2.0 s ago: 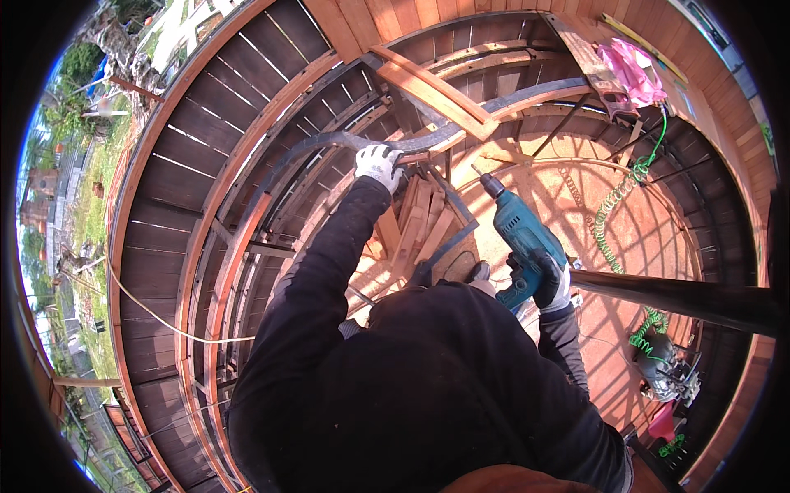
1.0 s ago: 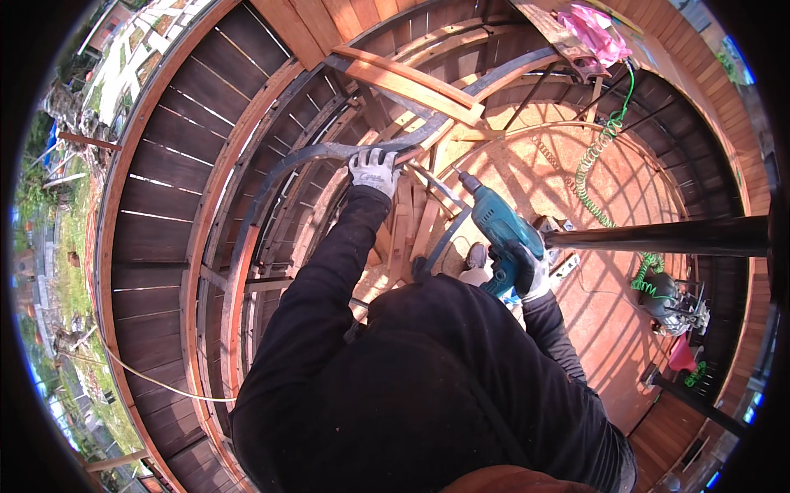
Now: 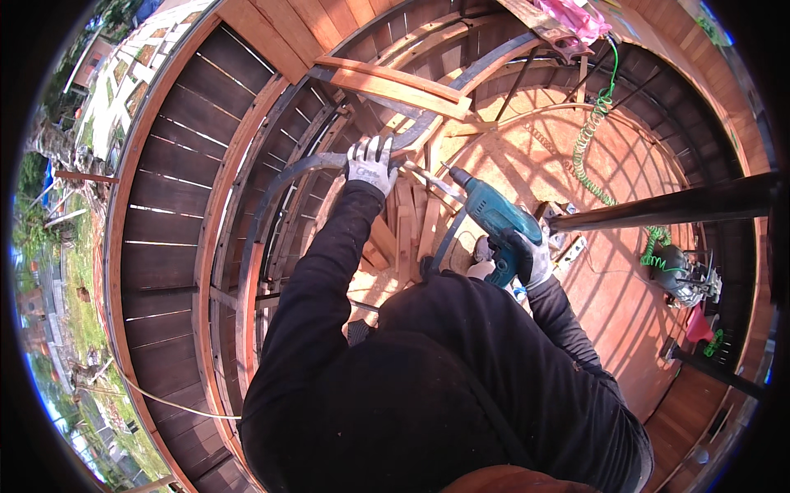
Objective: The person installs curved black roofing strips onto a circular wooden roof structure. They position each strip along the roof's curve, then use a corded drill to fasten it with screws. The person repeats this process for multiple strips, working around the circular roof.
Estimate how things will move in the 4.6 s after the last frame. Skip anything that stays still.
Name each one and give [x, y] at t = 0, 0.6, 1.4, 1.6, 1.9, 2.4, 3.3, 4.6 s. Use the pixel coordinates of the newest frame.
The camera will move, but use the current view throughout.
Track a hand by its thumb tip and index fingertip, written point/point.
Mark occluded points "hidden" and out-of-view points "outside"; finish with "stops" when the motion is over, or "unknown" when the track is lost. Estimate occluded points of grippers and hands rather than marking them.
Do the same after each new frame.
right hand: [511, 232]/[509, 211] [520, 235]/[517, 216] [515, 240]/[513, 220] [518, 240]/[516, 220] [513, 238]/[511, 219] [507, 243]/[507, 217] [451, 253]/[470, 219] [432, 261]/[453, 227]

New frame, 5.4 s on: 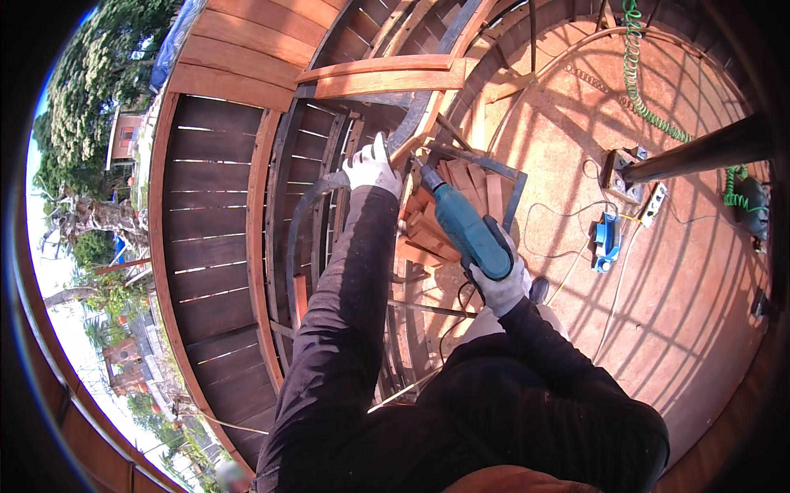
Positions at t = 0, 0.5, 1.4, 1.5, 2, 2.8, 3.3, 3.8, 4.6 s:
short wooden strip: [405, 149] [406, 151] [411, 156] [413, 157] [420, 161] [419, 158] [419, 158] [416, 160] [416, 152]
left hand: [395, 172]/[376, 132] [396, 173]/[378, 134] [399, 173]/[381, 135] [401, 174]/[383, 136] [405, 175]/[389, 138] [411, 183]/[393, 144] [410, 183]/[392, 142] [404, 179]/[388, 140] [413, 172]/[396, 139]
right hand: [470, 266]/[493, 219] [466, 269]/[490, 220] [463, 277]/[487, 229] [466, 280]/[490, 232] [479, 285]/[499, 236] [491, 272]/[507, 220] [496, 264]/[508, 212] stops

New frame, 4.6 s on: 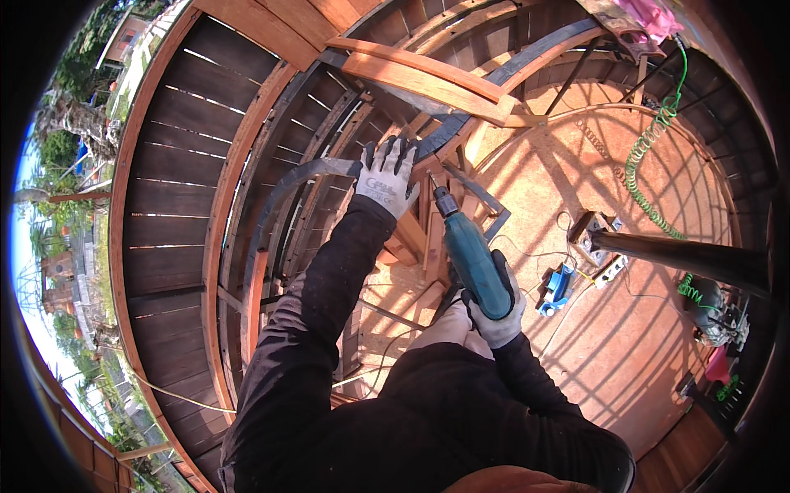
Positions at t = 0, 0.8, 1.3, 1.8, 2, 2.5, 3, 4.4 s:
left hand: [414, 183]/[411, 146] [414, 180]/[405, 139] [416, 181]/[399, 138] [405, 173]/[402, 140] [403, 169]/[400, 136] stops
right hand: [470, 298]/[499, 255] [477, 295]/[505, 252] [473, 289]/[506, 244] [482, 310]/[512, 262] [482, 313]/[513, 268] [480, 296]/[510, 252] [480, 297]/[507, 254] [457, 296]/[491, 254]

